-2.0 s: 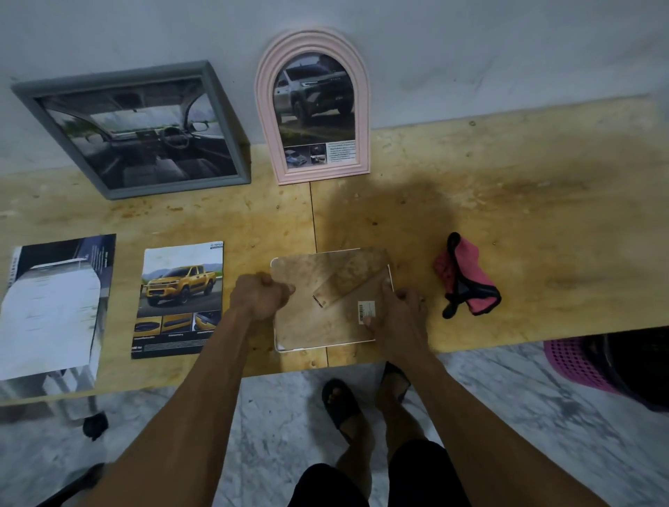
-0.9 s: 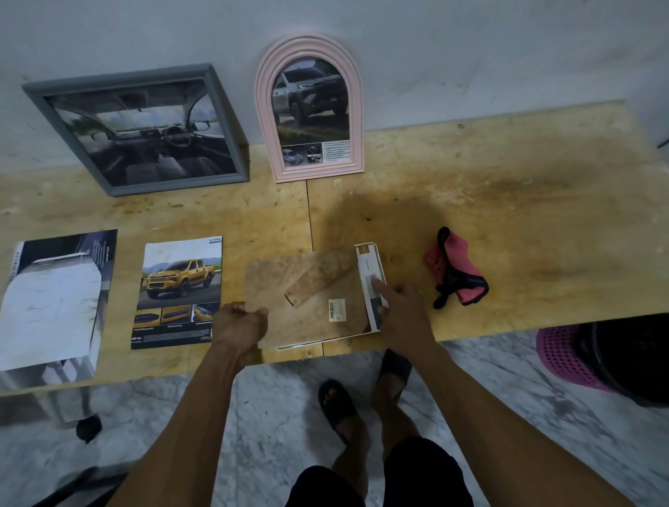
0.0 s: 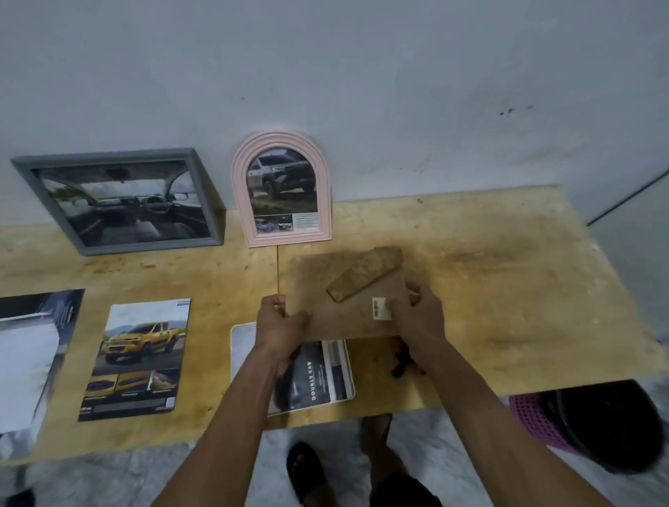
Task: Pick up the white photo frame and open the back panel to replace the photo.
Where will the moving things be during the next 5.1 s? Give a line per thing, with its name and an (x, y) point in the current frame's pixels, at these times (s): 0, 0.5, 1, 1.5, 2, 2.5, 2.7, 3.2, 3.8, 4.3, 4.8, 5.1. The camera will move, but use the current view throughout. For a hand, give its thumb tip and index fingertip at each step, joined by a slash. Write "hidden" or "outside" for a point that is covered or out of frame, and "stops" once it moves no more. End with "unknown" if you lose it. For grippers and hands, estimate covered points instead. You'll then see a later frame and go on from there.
brown back panel with stand: (347, 295) (401, 256) (400, 258) (406, 253) stops
dark Double Cab truck photo: (300, 371) (300, 371) (300, 371) (300, 371) (300, 371) (300, 371) (300, 371) (287, 362) (285, 360) (276, 360) (227, 372) (100, 385)
left hand: (307, 312)/(293, 302) (374, 266)/(357, 259) (366, 258)/(365, 263) (353, 277)/(339, 269) (252, 351)/(233, 333) (259, 340)/(239, 331) (255, 341)/(240, 335) (255, 345)/(238, 333) (244, 350)/(237, 365) (233, 334)/(233, 347) (189, 391)/(174, 399) (51, 398)/(30, 408)
right hand: (394, 296)/(402, 280) (435, 260)/(441, 250) (436, 262)/(447, 247) (408, 269)/(408, 254) (315, 362)/(337, 325) (311, 370)/(337, 330) (312, 369)/(338, 330) (313, 370)/(337, 330) (309, 368)/(335, 332) (297, 318)/(296, 299) (268, 345)/(263, 346) (147, 379)/(148, 385)

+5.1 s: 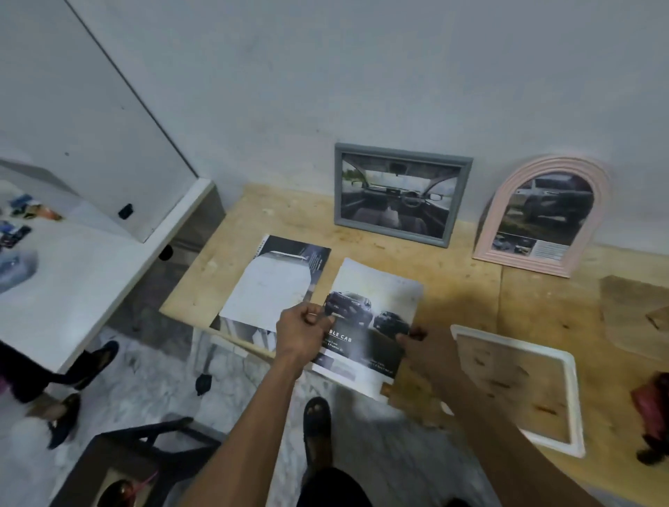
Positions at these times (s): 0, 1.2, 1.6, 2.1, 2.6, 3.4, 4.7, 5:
dark Double Cab truck photo: (366, 327) (265, 295) stops
yellow pickup truck photo: (363, 315) (363, 315) (364, 317) (369, 315) (397, 335) (510, 397) (487, 385) (494, 386)
left hand: (331, 322)/(323, 323) (268, 283)/(263, 280) (335, 304)/(327, 302) (344, 317)/(343, 316) (373, 329)/(378, 312) (479, 393)/(473, 385) (464, 365)/(457, 339) (486, 339)/(468, 318)
right hand: (399, 339)/(401, 344) (328, 301)/(325, 302) (390, 326)/(402, 323) (399, 323)/(402, 316) (452, 384)/(435, 362) (589, 411)/(588, 410) (558, 401)/(567, 382) (584, 378)/(592, 368)

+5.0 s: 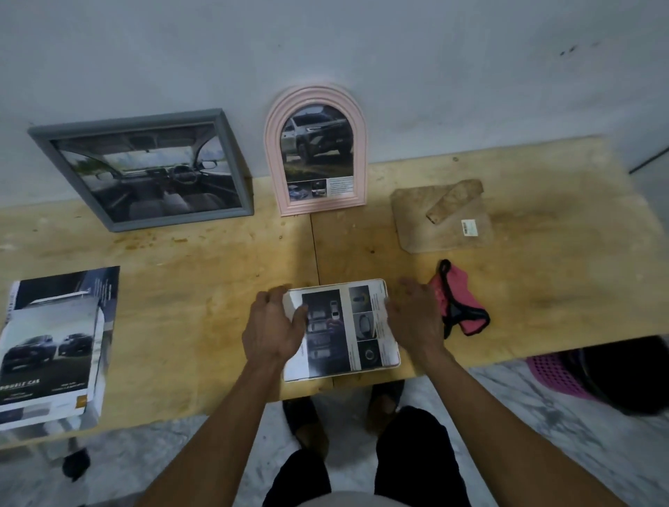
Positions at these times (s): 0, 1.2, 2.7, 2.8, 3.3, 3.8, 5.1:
brown back panel with stand: (441, 216) (436, 229) (355, 324) (353, 324) (339, 328) stops
yellow pickup truck photo: (340, 329) (294, 336) (294, 336) (294, 336) hidden hidden hidden
left hand: (304, 304)/(286, 288) (412, 221)/(406, 219) (289, 344)/(285, 339) (287, 342)/(284, 339) (308, 335)/(289, 330) (336, 362)/(313, 306) (296, 329)/(294, 339)
right hand: (390, 299)/(396, 285) (483, 195)/(490, 204) (370, 305)/(405, 295) (367, 307)/(402, 298) (355, 315)/(389, 287) (350, 340)/(364, 294) (359, 384)/(362, 301)

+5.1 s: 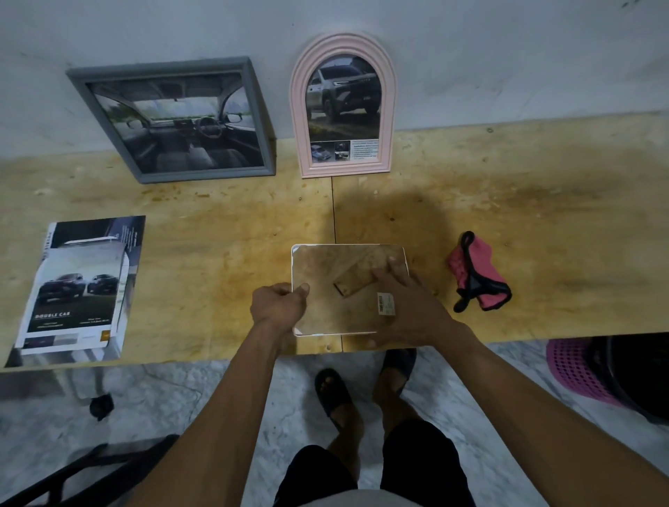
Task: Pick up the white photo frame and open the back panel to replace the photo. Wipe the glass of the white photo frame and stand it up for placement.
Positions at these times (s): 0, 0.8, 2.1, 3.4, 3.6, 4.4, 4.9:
white photo frame: (350, 290) (345, 249) (349, 275) stops
yellow pickup truck photo: hidden (346, 250) (350, 275) stops
pink cloth with black trim: (478, 273) (478, 273) (478, 273) (340, 244) (331, 248) (345, 310) (350, 244)
left hand: (307, 286)/(304, 296) (273, 234)/(309, 255) (305, 291)/(315, 272) (306, 274)/(301, 251) (305, 273)/(300, 251) (305, 274)/(300, 250) (314, 272)/(302, 250)
right hand: (366, 343)/(376, 265) (390, 246)/(388, 226) (393, 273)/(391, 271) (349, 249)/(340, 223) (341, 257)/(328, 232) (337, 324)/(327, 315) (356, 245)/(345, 226)

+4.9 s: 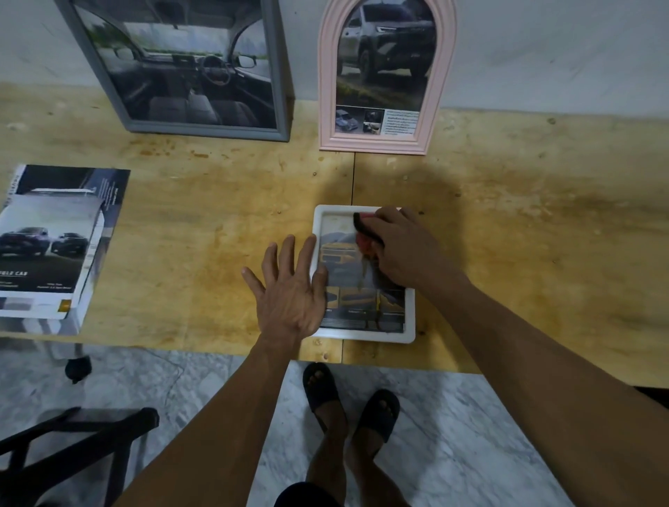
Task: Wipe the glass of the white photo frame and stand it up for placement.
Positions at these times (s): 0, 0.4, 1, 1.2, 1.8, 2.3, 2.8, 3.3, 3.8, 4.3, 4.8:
pink cloth with black trim: (368, 236) (362, 266) (386, 235) (376, 239) (403, 279) (373, 226) (377, 235) (340, 268) (340, 275) (348, 297) (372, 314)
left hand: (321, 264)/(309, 235) (320, 264)/(309, 234) (320, 263)/(312, 231) (323, 261)/(313, 231) (323, 262)/(315, 231) (314, 256)/(308, 228) stops
right hand: (375, 238)/(365, 214) (371, 280)/(359, 258) (393, 231)/(385, 210) (372, 255)/(368, 231) (403, 255)/(394, 236) (371, 238)/(369, 227) (376, 256)/(371, 239) (340, 289)/(332, 269) (342, 311)/(341, 291) (352, 321)/(342, 302) (377, 343)/(365, 325)

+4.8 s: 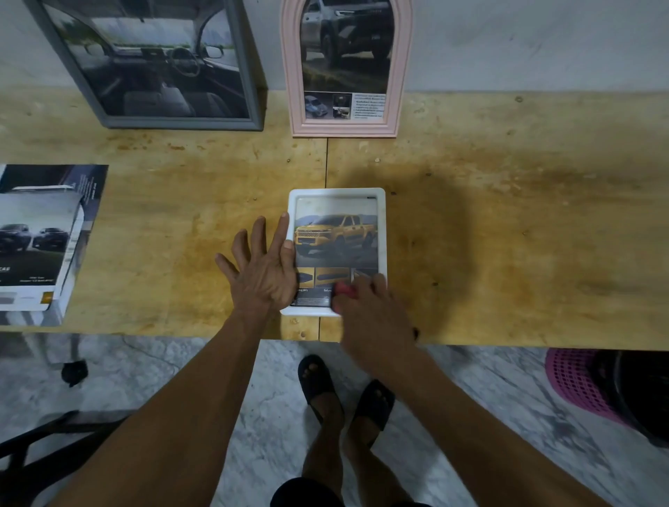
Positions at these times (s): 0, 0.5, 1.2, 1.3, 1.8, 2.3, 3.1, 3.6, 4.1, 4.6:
white photo frame: (336, 252) (336, 252) (336, 252) (336, 252) (337, 252) (349, 243) (570, 94) (546, 61) (516, 66) (515, 68)
yellow pickup truck photo: (336, 252) (336, 252) (336, 252) (336, 252) (336, 252) (349, 243) (559, 100) (537, 67) (509, 74) (508, 74)
pink cloth with black trim: (346, 292) (379, 297) (463, 236) (475, 257) (474, 263) stops
left hand: (287, 240)/(282, 214) (289, 241)/(284, 215) (291, 240)/(283, 215) (291, 240)/(283, 215) (291, 242)/(283, 225) (296, 249)/(290, 206) (488, 109)/(508, 41) (489, 80)/(495, 42) (463, 91)/(467, 53) (464, 97)/(464, 55)
right hand: (351, 317)/(340, 302) (399, 321)/(389, 319) (452, 265)/(455, 247) (441, 257)/(443, 243) (381, 250)/(380, 251) (408, 249)/(408, 238) (639, 123)/(646, 106) (597, 79)/(596, 66) (564, 84)/(568, 70) (565, 78)/(569, 58)

